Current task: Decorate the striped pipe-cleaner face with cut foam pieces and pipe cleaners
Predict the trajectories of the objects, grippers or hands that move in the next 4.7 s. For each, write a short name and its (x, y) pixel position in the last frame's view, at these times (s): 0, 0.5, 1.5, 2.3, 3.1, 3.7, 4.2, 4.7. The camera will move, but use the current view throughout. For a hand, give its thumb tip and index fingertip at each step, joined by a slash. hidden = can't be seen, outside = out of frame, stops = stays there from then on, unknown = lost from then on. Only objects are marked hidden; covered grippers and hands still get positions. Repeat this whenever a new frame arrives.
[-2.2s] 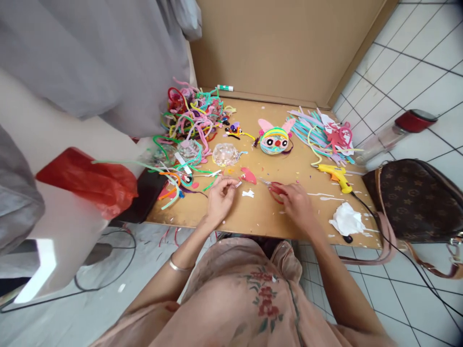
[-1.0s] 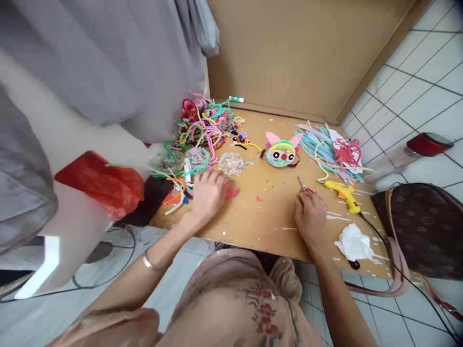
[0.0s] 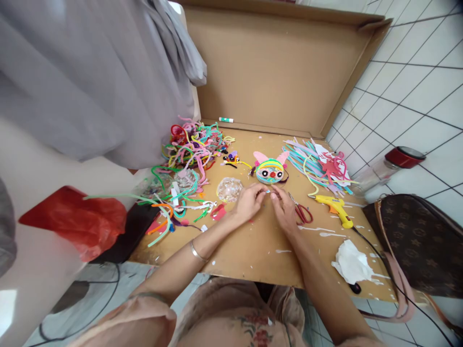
short light-blue pipe cleaner piece: (267, 191) (260, 196) (270, 195) hidden hidden hidden hidden (226, 201)
left hand: (261, 194)/(266, 194) (264, 191)/(259, 191) (255, 189)/(252, 184) (269, 213)/(275, 217) (265, 212)/(271, 214) (247, 179)/(253, 181) (205, 138)/(202, 134) unknown
right hand: (272, 196)/(267, 188) (261, 199)/(260, 201) (277, 199)/(267, 195) (276, 198)/(271, 197) (269, 198)/(267, 197) stops

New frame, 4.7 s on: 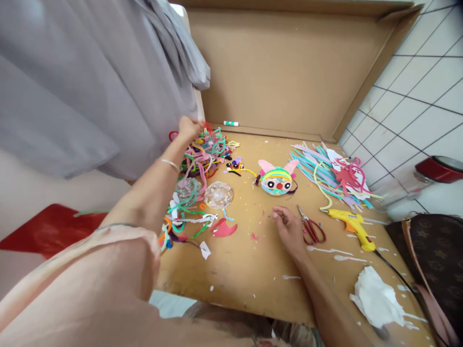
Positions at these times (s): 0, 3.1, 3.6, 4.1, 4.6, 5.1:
red tassel: hidden (124, 162) (267, 183) (303, 213) (262, 226) (269, 212)
right hand: (275, 214)/(272, 211) (150, 161)/(154, 161) (275, 164)/(267, 176) (310, 196)/(300, 203) (269, 204)/(266, 193) (269, 209)/(270, 214)

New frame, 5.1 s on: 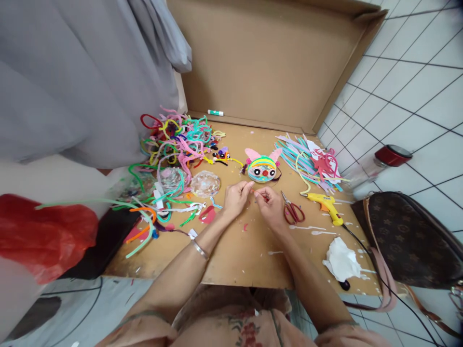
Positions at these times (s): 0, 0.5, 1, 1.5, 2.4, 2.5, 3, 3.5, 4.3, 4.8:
red tassel: (255, 197) (265, 215) (264, 216) (265, 215) (265, 216) (264, 212) (256, 192) (261, 190) stops
left hand: (251, 183)/(247, 195) (254, 186)/(253, 187) (260, 191)/(256, 193) (259, 191)/(255, 195) (254, 194)/(255, 198) (253, 193)/(253, 197) (250, 185)/(247, 191) (251, 178)/(245, 182) (254, 188)/(256, 188) (258, 184)/(257, 186)
right hand: (256, 193)/(256, 198) (262, 192)/(265, 195) (256, 193)/(260, 196) (261, 192)/(264, 194) (257, 194)/(260, 198) (257, 195)/(260, 200) (260, 194)/(259, 197) (262, 194)/(262, 197) (262, 192)/(261, 196) (260, 193)/(257, 196)

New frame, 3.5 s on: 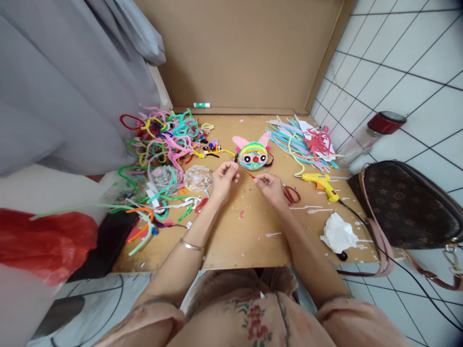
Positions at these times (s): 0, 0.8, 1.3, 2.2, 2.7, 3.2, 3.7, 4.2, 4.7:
left hand: (239, 165)/(235, 170) (245, 175)/(248, 175) (249, 170)/(249, 173) (253, 159)/(253, 162) (252, 156)/(253, 159) (252, 154)/(253, 158) (257, 173)/(260, 173) (253, 170)/(254, 161) (254, 174)/(260, 161)
right hand: (254, 180)/(255, 183) (253, 178)/(254, 182) (253, 179)/(251, 183) (254, 181)/(253, 172) (252, 182)/(253, 176) (266, 175)/(263, 172) (262, 176)/(257, 169) (261, 174)/(259, 175) unknown

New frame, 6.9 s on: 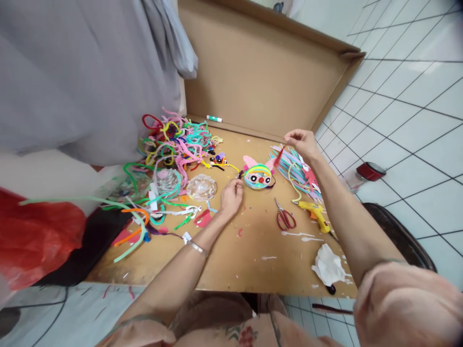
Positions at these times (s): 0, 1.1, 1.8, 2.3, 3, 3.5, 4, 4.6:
red tassel: (279, 157) (264, 162) (267, 160) hidden hidden hidden hidden hidden
striped pipe-cleaner face with pink ears: (258, 176) (258, 176) (258, 176) (257, 177) (257, 182) (261, 187) stops
left hand: (239, 187)/(242, 186) (238, 186)/(243, 185) (238, 186)/(243, 185) (248, 190)/(242, 176) (257, 186)/(251, 179) (259, 181)/(258, 176) stops
right hand: (283, 141)/(284, 142) (262, 162)/(263, 164) (267, 163)/(263, 165) (265, 166)/(263, 168) (264, 171)/(262, 174) (264, 175)/(264, 178) (264, 175)/(263, 177) (268, 176)/(267, 177)

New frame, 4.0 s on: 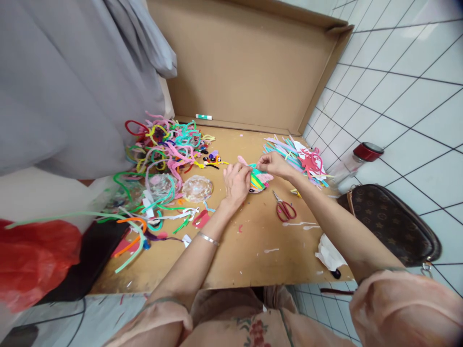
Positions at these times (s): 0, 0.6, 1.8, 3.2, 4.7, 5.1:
left hand: (250, 172)/(253, 172) (250, 174)/(252, 173) (252, 170)/(252, 174) (237, 172)/(239, 174) (245, 183)/(246, 182) (246, 182)/(248, 181)
right hand: (258, 168)/(258, 170) (262, 168)/(262, 170) (256, 171)/(255, 171) (254, 172)/(253, 173) (251, 178)/(248, 180) (252, 177)/(249, 180)

